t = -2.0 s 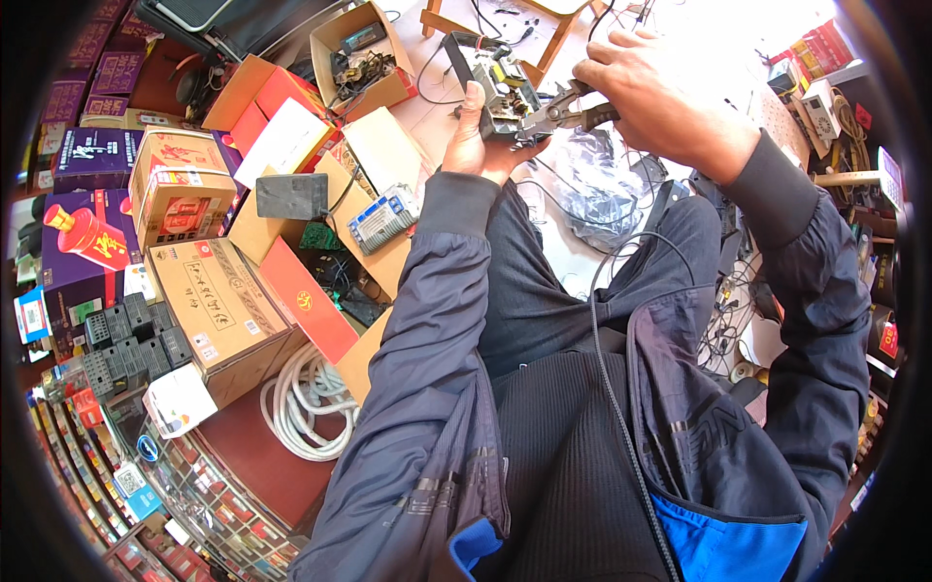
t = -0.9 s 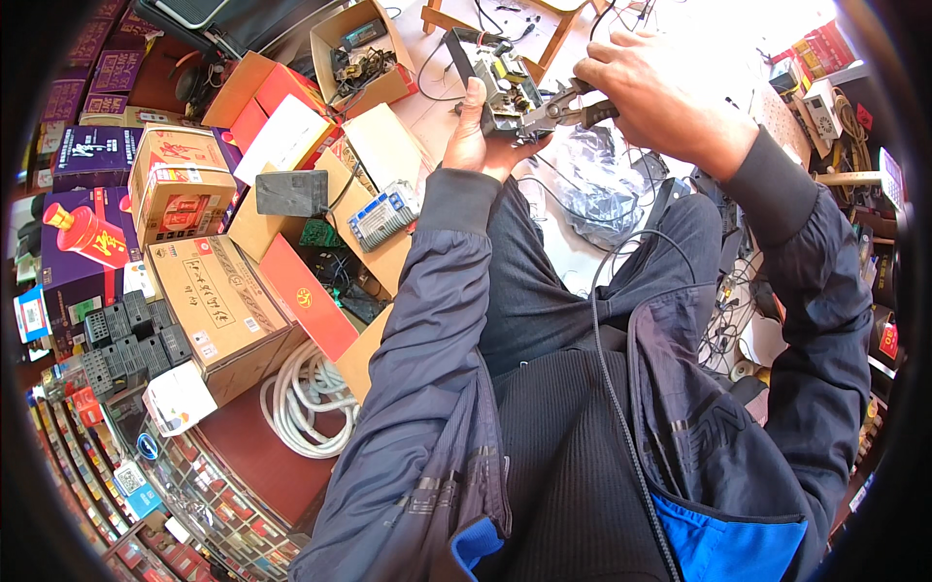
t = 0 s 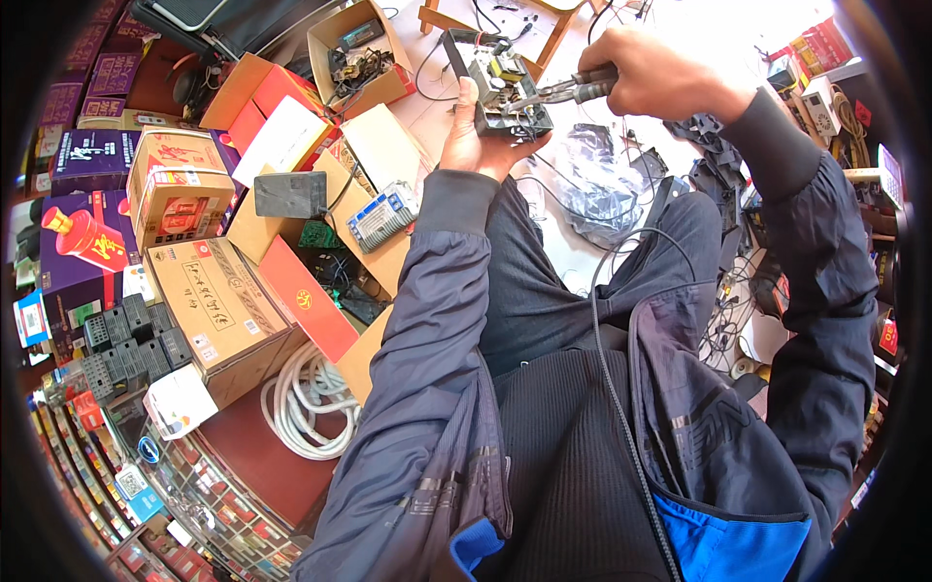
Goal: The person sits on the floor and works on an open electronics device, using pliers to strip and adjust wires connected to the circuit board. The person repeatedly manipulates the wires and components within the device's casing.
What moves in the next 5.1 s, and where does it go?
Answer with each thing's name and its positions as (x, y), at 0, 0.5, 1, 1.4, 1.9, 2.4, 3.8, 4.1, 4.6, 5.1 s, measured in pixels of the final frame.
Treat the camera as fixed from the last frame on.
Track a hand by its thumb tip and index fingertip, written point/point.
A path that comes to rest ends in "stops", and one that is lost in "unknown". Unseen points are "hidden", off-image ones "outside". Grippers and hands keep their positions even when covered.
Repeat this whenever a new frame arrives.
open black electronics case with circuit board: (497, 84) (489, 84) (494, 82) (495, 83) (497, 81) (495, 82) (495, 84) (490, 87) (467, 91) (460, 94)
black-handled wire stripping pliers: (565, 90) (600, 106) (601, 112) (591, 116) (570, 108) (567, 108) (576, 79) (649, 88) (664, 125) outside
left hand: (453, 81)/(509, 75) (441, 83)/(495, 72) (451, 80)/(503, 72) (455, 82)/(504, 73) (461, 81)/(509, 76) (465, 81)/(511, 75) (447, 81)/(501, 70) (436, 82)/(492, 70) (418, 102)/(471, 75) (413, 109)/(468, 89)
right hand: (621, 91)/(590, 77) (650, 109)/(618, 82) (662, 110)/(635, 78) (646, 109)/(627, 88) (627, 95)/(602, 74) (610, 88)/(598, 77) (633, 71)/(596, 39) (657, 112)/(657, 73) (651, 122)/(660, 123) outside

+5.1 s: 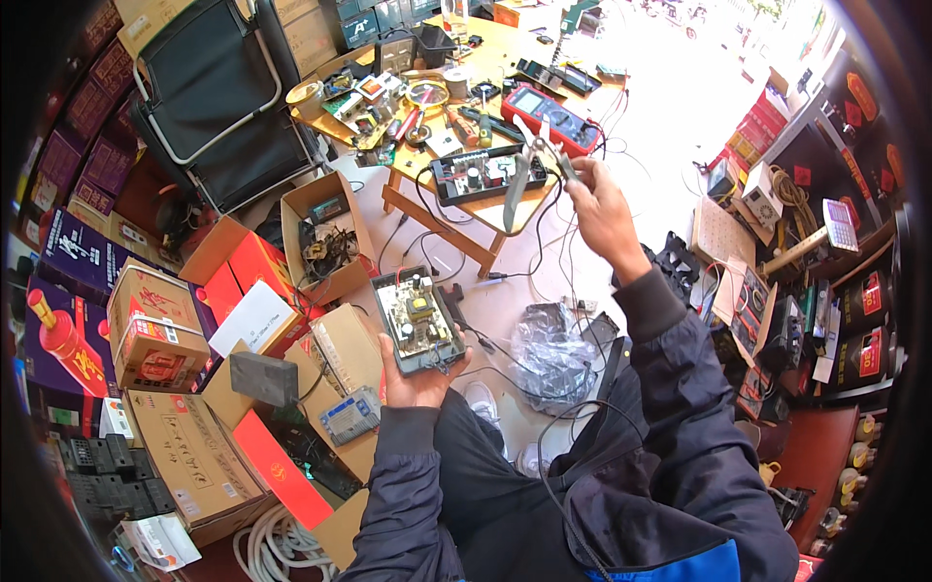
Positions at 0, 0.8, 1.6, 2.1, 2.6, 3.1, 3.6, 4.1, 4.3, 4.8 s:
open black electronics case with circuit board: (418, 319) (423, 317) (434, 318) (487, 351) (490, 357) (491, 355) (481, 348) stops
black-handled wire stripping pliers: (539, 163) (468, 116) hidden hidden hidden hidden hidden hidden hidden hidden
left hand: (376, 336)/(425, 310) (380, 334)/(434, 309) (389, 329)/(444, 303) (451, 365)/(498, 337) (472, 380)/(500, 342) (517, 396)/(503, 347) (508, 390)/(495, 345) (506, 388)/(499, 353) stops
right hand: (572, 183)/(571, 171) (470, 125)/(491, 118) (486, 373)/(484, 335) (539, 404)/(536, 399) (537, 405)/(545, 411) (532, 410)/(542, 411) (529, 404)/(530, 408) (523, 404)/(525, 404) stops

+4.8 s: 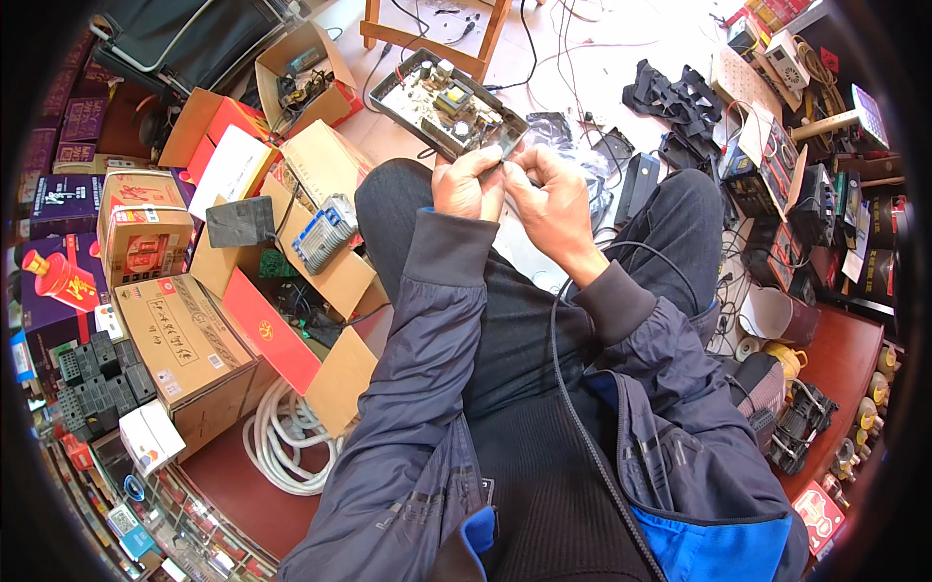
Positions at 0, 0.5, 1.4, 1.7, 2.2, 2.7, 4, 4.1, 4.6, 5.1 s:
open black electronics case with circuit board: (449, 109) (448, 109) (469, 121) (469, 123) (468, 123) (468, 126) (475, 133) (477, 132) (464, 133) (461, 124)
left hand: (491, 152)/(479, 115) (488, 153)/(480, 116) (485, 137)/(485, 111) (472, 125)/(483, 107) (472, 126)/(479, 106) (471, 126)/(483, 110) (487, 141)/(503, 129) (491, 147)/(505, 130) (490, 154)/(497, 136) (491, 140)/(498, 122)
right hand: (510, 169)/(514, 175) (506, 174)/(510, 177) (512, 158)/(507, 166) (525, 150)/(520, 153) (510, 162)/(510, 168) (527, 158)/(528, 147) (534, 157)/(534, 137) (539, 157)/(540, 134) outside outside

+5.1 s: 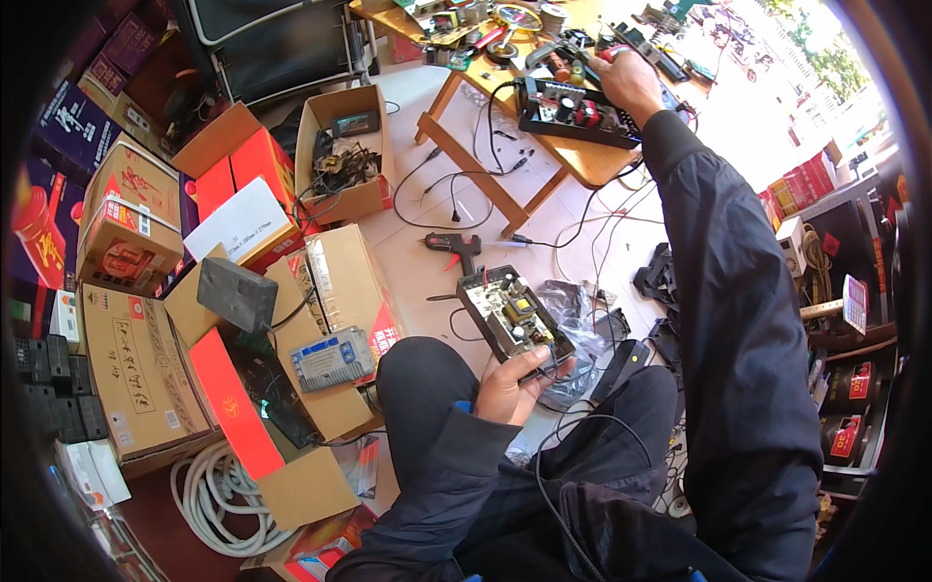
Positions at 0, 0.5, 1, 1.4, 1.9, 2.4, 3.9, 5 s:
open black electronics case with circuit board: (514, 320) (514, 317) (519, 339) (521, 341) (522, 338) (523, 343) (532, 339) (533, 340)
black-handled wire stripping pliers: (559, 51) (713, 31) (717, 332) (623, 368) (621, 395) (600, 375) stops
left hand: (540, 352)/(547, 327) (537, 347)/(547, 324) (514, 328)/(537, 327) (508, 323)/(538, 327) (532, 330)/(551, 336) (550, 339)/(554, 350) (558, 345)/(561, 346) (556, 343)/(559, 344)
right hand: (590, 59)/(608, 71) (712, 35)/(699, 25) (694, 343)/(685, 353) (613, 421)/(608, 391) (640, 413)/(639, 377) (643, 387)/(624, 362) (645, 385)/(619, 358) (638, 387)/(618, 362)

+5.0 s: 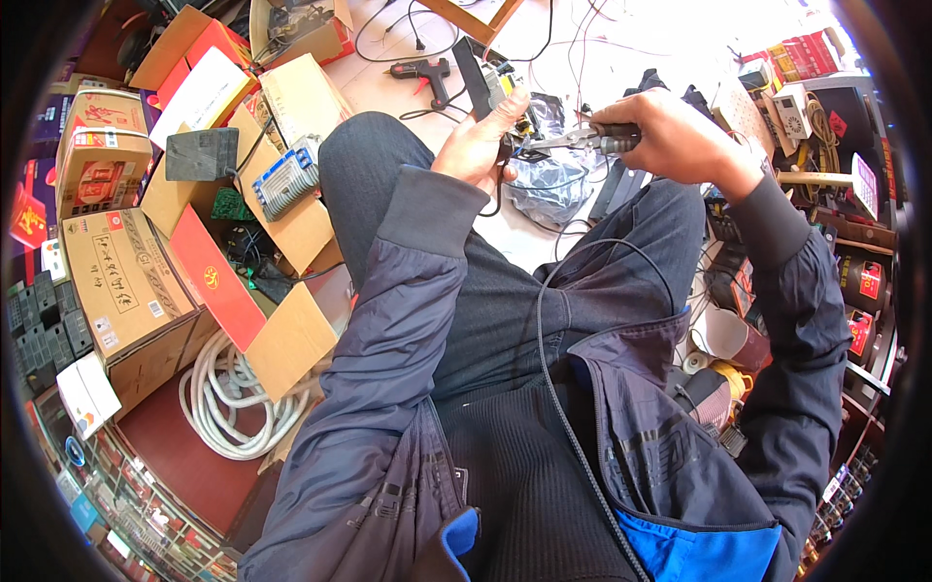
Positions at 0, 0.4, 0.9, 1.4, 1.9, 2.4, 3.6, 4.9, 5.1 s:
open black electronics case with circuit board: (492, 95) (503, 111) (496, 107) (490, 98) (492, 96) (493, 96) (495, 97) (513, 110) (505, 102)
black-handled wire stripping pliers: (581, 138) (598, 129) (584, 130) (575, 136) (570, 139) (570, 139) (572, 143) (621, 109) (640, 102)
left hand: (517, 88)/(527, 104) (483, 71)/(515, 96) (498, 78)/(522, 107) (522, 93)/(530, 111) (536, 102)/(533, 115) (534, 104)/(530, 114) (535, 105)/(532, 116) (483, 72)/(520, 96) (468, 75)/(518, 90)
right hand: (628, 148)/(599, 121) (627, 162)/(614, 144) (636, 137)/(603, 98) (636, 126)/(590, 93) (617, 113)/(584, 101) (617, 117)/(589, 105) (621, 124)/(593, 111) (647, 137)/(630, 93) (649, 124)/(657, 84)

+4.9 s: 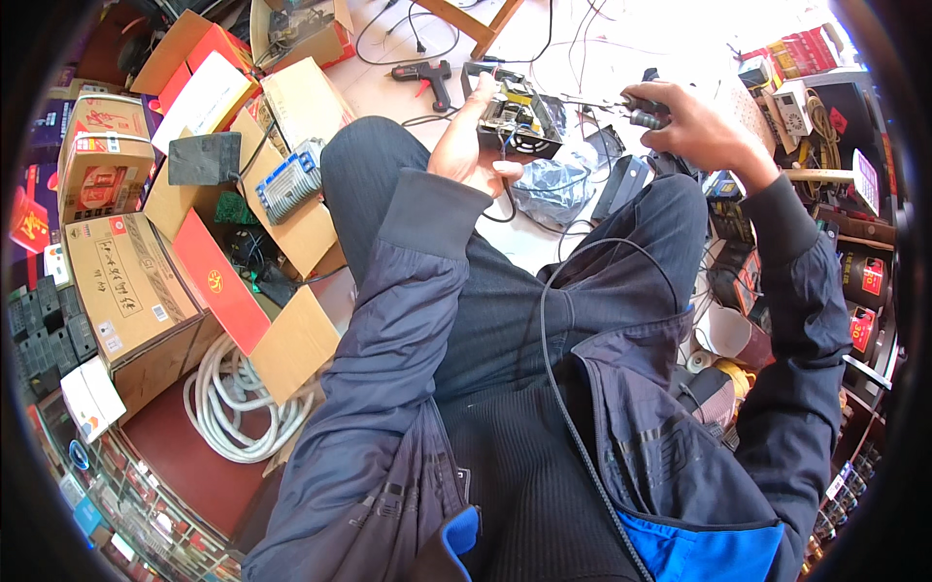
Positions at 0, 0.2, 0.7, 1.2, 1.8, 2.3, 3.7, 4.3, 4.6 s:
open black electronics case with circuit board: (514, 112) (507, 104) (483, 104) (488, 98) (492, 88) (477, 95) (451, 86) (446, 83) (443, 84)
black-handled wire stripping pliers: (622, 109) (641, 103) outside outside outside hidden hidden hidden hidden
left hand: (484, 74)/(521, 98) (470, 78)/(519, 92) (465, 92)/(495, 100) (476, 95)/(503, 98) (482, 84)/(508, 93) (456, 79)/(490, 80) (485, 116)/(480, 88) (484, 120)/(475, 90) (479, 126)/(467, 101)
right hand: (648, 137)/(631, 93) (650, 124)/(657, 84) outside outside outside (581, 113)/(580, 118) (507, 142)/(513, 146) (501, 138)/(498, 148) (499, 144)/(502, 149)

